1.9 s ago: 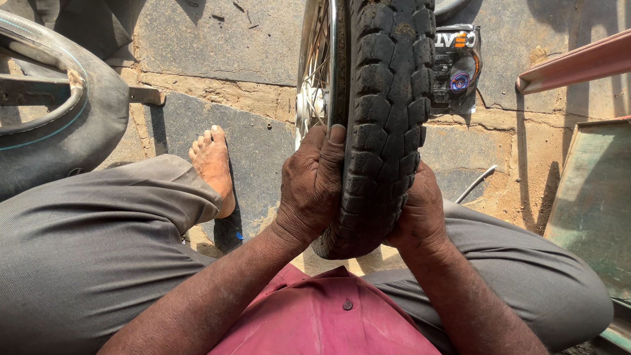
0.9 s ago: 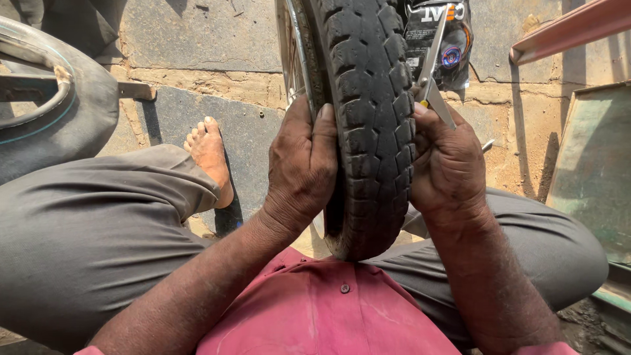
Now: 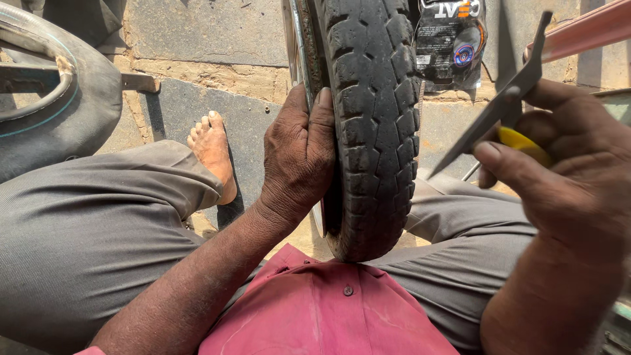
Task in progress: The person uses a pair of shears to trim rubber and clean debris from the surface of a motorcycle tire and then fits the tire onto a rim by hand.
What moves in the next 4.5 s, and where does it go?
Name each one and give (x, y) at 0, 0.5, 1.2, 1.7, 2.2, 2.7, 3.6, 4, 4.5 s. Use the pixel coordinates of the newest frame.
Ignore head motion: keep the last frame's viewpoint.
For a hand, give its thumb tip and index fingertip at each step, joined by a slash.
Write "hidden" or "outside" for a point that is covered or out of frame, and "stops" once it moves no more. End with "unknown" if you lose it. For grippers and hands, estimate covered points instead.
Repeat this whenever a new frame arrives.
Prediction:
shears with yellow handle: (511, 99) (538, 157) (528, 170) (539, 190) (508, 213) (527, 190) (520, 160) (515, 154) (517, 163)
left hand: (327, 94)/(330, 96) (329, 97)/(330, 96) (332, 99)/(331, 96) (342, 113)/(336, 114) (348, 124)/(342, 129) (342, 127)/(339, 130) (338, 127)/(334, 131) (338, 126)/(334, 131) (336, 121)/(331, 126)
right hand: (494, 149)/(514, 94) (564, 184)/(563, 165) (555, 183)/(549, 167) (565, 206)/(562, 188) (537, 247)/(546, 213) (561, 202)/(556, 190) (553, 155)/(539, 156) (545, 149)/(533, 148) (545, 166)/(538, 154)

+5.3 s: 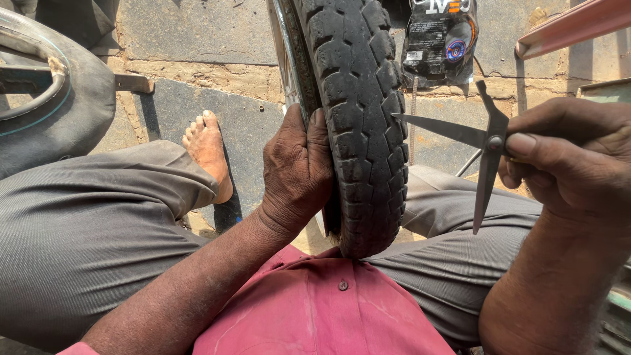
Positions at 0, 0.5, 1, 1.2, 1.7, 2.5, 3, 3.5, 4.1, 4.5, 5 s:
motorcycle wheel with black tire: (347, 110) (349, 107) (354, 107) (351, 108) (339, 81) (335, 77) (333, 75) (344, 89) (340, 95) (346, 98) (348, 101)
shears with yellow handle: (494, 143) (515, 124) (528, 71) (487, 83) (458, 86) (396, 109) (393, 112) (409, 115) (404, 112) (407, 111) (419, 103)
left hand: (323, 115)/(320, 120) (325, 111)/(322, 112) (328, 114)/(326, 112) (326, 106)/(323, 104) (314, 83)/(307, 53) (304, 91)/(324, 112) (306, 96)/(324, 127) (312, 85)/(329, 125) (307, 82)/(318, 99) (314, 86)/(318, 96) (316, 88)/(317, 96)
right hand: (522, 134)/(512, 134) (551, 119)/(528, 123) (558, 78)/(515, 76) (508, 90)/(475, 74) (447, 95)/(445, 83) (377, 117)/(367, 103) (369, 128)/(359, 117) (391, 128)/(374, 108) (393, 126)/(379, 115) (389, 130)/(378, 133) (401, 119)/(393, 98)

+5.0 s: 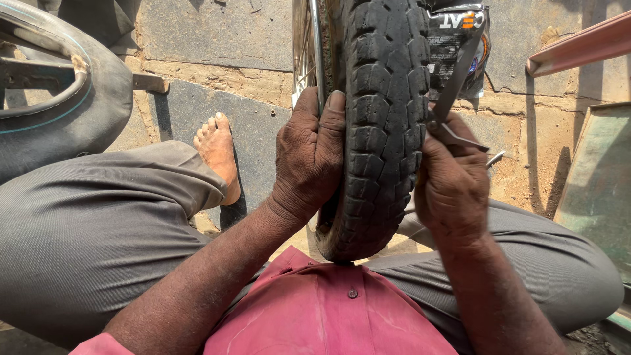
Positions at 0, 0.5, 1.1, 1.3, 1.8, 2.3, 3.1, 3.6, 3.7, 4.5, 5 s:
motorcycle wheel with black tire: (369, 113) (369, 119) (368, 121) (368, 122) (371, 122) (377, 126) (373, 122) (377, 100) (371, 98) (365, 71) (340, 51)
shears with yellow handle: (439, 118) (516, 140) (533, 182) (511, 189) (512, 221) (512, 245) (627, 119) (448, 108) (415, 171) (428, 101) (476, 91)
left hand: (340, 99)/(338, 107) (340, 101)/(337, 109) (344, 104)/(340, 111) (345, 105)/(342, 112) (352, 110)/(347, 114) (362, 126)/(351, 128) (355, 113)/(348, 109) (393, 144)/(337, 63) (386, 119)/(336, 51) (395, 168)/(354, 105) (422, 177)/(367, 94)
right hand: (420, 133)/(412, 112) (533, 158)/(537, 142) (563, 190)/(559, 179) (552, 204)/(555, 180) (547, 252)/(548, 236) (546, 277)/(545, 250) outside/(618, 146) (441, 126)/(470, 77) (408, 136)/(431, 88) (426, 120)/(419, 98) (472, 104)/(475, 80)

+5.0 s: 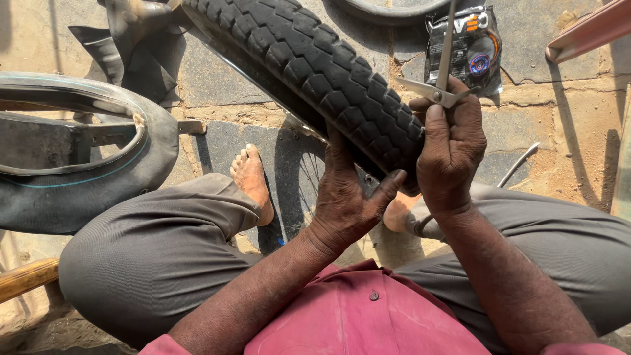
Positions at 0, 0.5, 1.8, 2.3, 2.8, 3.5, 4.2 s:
motorcycle wheel with black tire: (311, 81) (331, 97) (317, 92) outside outside (339, 71) (313, 104)
shears with yellow handle: (439, 95) (436, 73) (479, 112) hidden hidden outside outside
left hand: (402, 178)/(335, 113) (366, 157)/(352, 36) (401, 47)/(353, 8) unknown
right hand: (437, 106)/(436, 85) (435, 94)/(439, 67) (451, 124)/(455, 108) outside outside outside outside

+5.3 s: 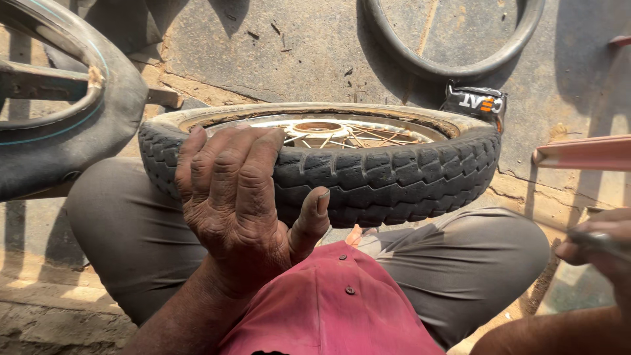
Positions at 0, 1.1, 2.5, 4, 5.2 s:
motorcycle wheel with black tire: (321, 160) (295, 160) (318, 169) (413, 160) (427, 131)
shears with yellow handle: (582, 237) (535, 254) (630, 126) outside outside
left hand: (326, 189)/(277, 133) (334, 190)/(282, 135) (335, 184)/(288, 128) (340, 209)/(283, 121) (538, 227)/(532, 74)
right hand: (582, 232)/(580, 219) (561, 280)/(555, 246) outside/(617, 116) outside outside

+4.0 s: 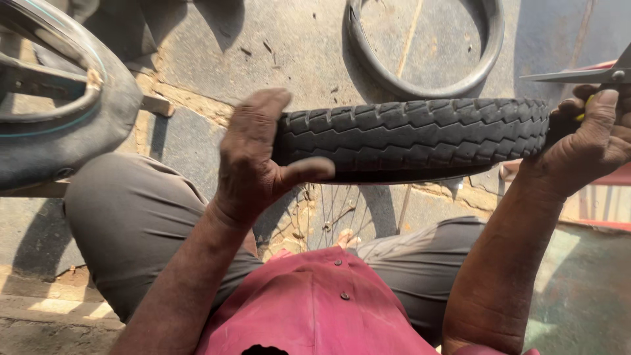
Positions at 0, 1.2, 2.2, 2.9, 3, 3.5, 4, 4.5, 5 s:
motorcycle wheel with black tire: (394, 140) (405, 110) (408, 148) (356, 143) (328, 142) (359, 123) (377, 138) (380, 137) (397, 142)
shears with yellow handle: (609, 76) (604, 107) (581, 84) (520, 100) (510, 89) (572, 60) (582, 65) (591, 72) (605, 79)
left hand: (333, 180)/(283, 97) (497, 176)/(481, 50) (311, 181)/(260, 86) (369, 187)/(335, 83) (384, 186)/(356, 81) (455, 178)/(444, 69) (309, 185)/(256, 72) (343, 183)/(299, 84) (385, 190)/(346, 89)
right hand: (603, 97)/(601, 91) (626, 114)/(614, 95) (610, 133)/(579, 123) (540, 110)/(541, 99) (524, 102)/(523, 92) (566, 91)/(575, 81) (577, 88)/(586, 77) (585, 97)/(587, 82) (610, 129)/(599, 104)

